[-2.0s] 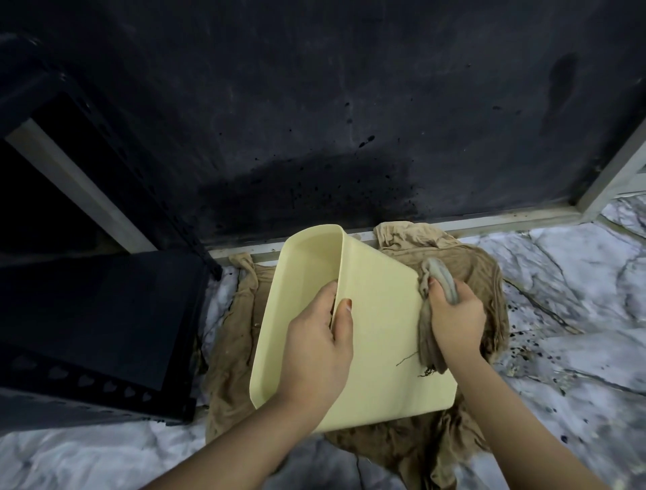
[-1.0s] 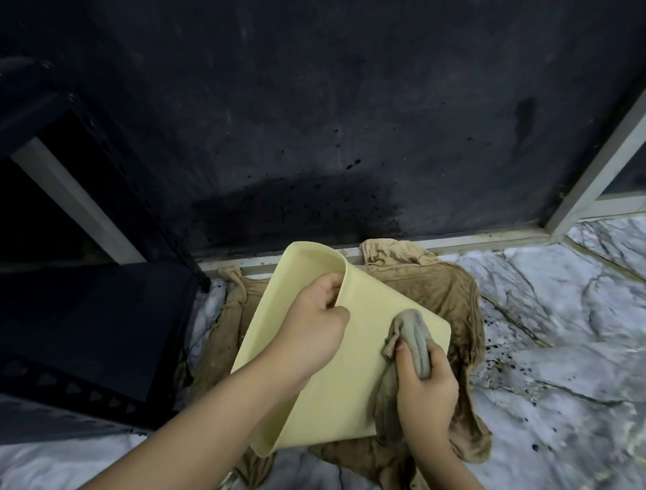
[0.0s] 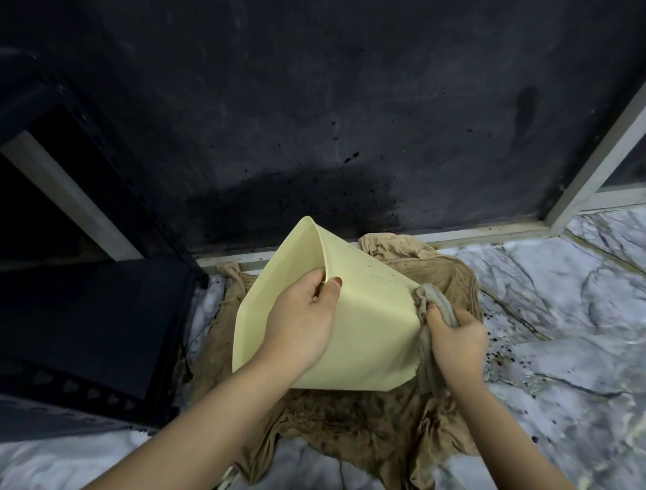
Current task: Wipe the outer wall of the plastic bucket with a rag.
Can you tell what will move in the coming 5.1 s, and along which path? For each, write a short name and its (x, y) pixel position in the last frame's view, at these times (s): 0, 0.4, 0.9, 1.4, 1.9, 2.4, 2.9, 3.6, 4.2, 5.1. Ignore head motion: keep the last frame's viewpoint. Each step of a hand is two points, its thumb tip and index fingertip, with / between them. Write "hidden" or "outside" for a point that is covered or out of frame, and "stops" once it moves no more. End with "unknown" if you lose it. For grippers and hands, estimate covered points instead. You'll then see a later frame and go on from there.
pale yellow plastic bucket: (331, 315) (334, 315) (331, 315) (337, 323) (327, 318) (324, 318) (329, 321) (323, 330) (333, 325) (325, 323)
grey rag: (431, 328) (377, 302) (420, 320) (432, 347) (376, 323) (433, 345) (369, 315) (435, 360) (370, 319) (408, 334)
left hand: (333, 273)/(343, 288) (330, 270)/(330, 292) (327, 271)/(333, 292) (317, 276)/(330, 283) (316, 279)/(330, 280) (327, 286)/(338, 285) (319, 287)/(332, 289) (311, 281)/(324, 267) (326, 290)/(341, 284) (314, 285)/(329, 279)
right hand: (434, 306)/(432, 324) (376, 283)/(373, 299) (417, 297)/(414, 312) (433, 327)/(433, 344) (373, 311)/(372, 320) (433, 324)/(436, 341) (366, 300)/(368, 316) (437, 345)/(438, 364) (368, 307)/(362, 308) (408, 317)/(405, 321)

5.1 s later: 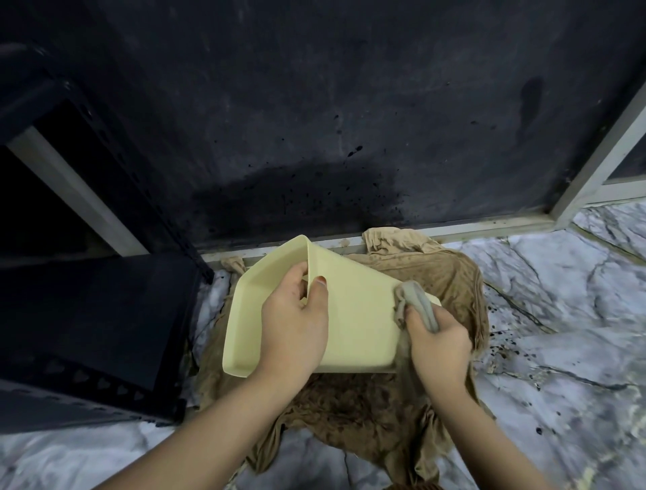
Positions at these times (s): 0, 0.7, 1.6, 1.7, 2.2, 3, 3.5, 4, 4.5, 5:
pale yellow plastic bucket: (329, 313) (321, 312) (331, 314) (331, 314) (329, 311) (323, 306) (368, 313) (385, 325) (375, 332) (373, 340)
grey rag: (412, 325) (423, 331) (399, 297) (415, 304) (425, 314) (419, 311) (424, 305) (468, 306) (457, 329) (449, 333)
left hand: (318, 276)/(333, 270) (302, 269)/(309, 256) (318, 265)/(335, 263) (319, 266)/(338, 263) (315, 262)/(332, 262) (306, 254)/(318, 265) (397, 275)/(390, 288) (441, 329)/(434, 330) (333, 312)/(326, 297) (312, 331)/(304, 339)
right hand: (412, 308)/(409, 313) (422, 314)/(416, 314) (396, 268)/(394, 285) (409, 274)/(409, 287) (424, 286)/(426, 303) (416, 282)/(416, 301) (425, 266)/(413, 280) (451, 272)/(456, 286) (445, 296)/(467, 319) (437, 308)/(459, 327)

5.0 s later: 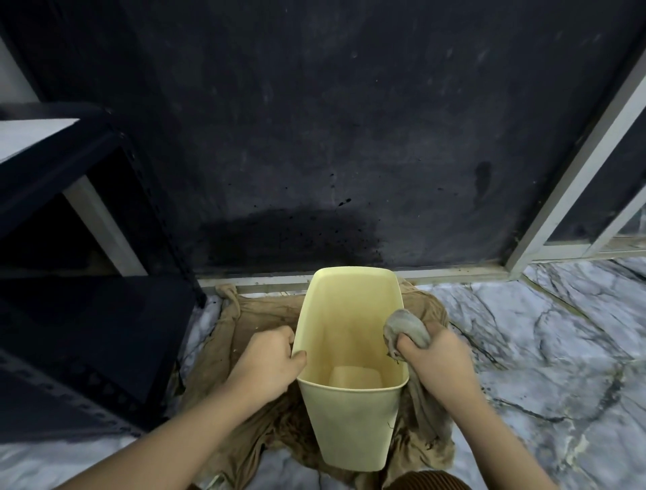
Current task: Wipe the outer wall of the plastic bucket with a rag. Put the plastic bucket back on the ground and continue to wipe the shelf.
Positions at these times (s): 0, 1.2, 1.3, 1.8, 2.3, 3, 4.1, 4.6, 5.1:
pale yellow plastic bucket: (351, 362) (315, 336) (315, 337) (315, 318) (315, 318) (315, 318) (315, 318) (315, 318) hidden
grey rag: (411, 354) (370, 340) (369, 340) (369, 336) (371, 329) (427, 253) outside hidden hidden
left hand: (303, 348)/(296, 354) (270, 334)/(262, 340) (270, 335)/(264, 339) (273, 335)/(267, 328) (274, 327)/(268, 296) (249, 202)/(252, 186) unknown
right hand: (403, 333)/(418, 348) (363, 321)/(368, 327) (363, 322)/(369, 327) (363, 322)/(370, 331) (360, 315)/(369, 316) (405, 221)/(419, 232) outside outside unknown

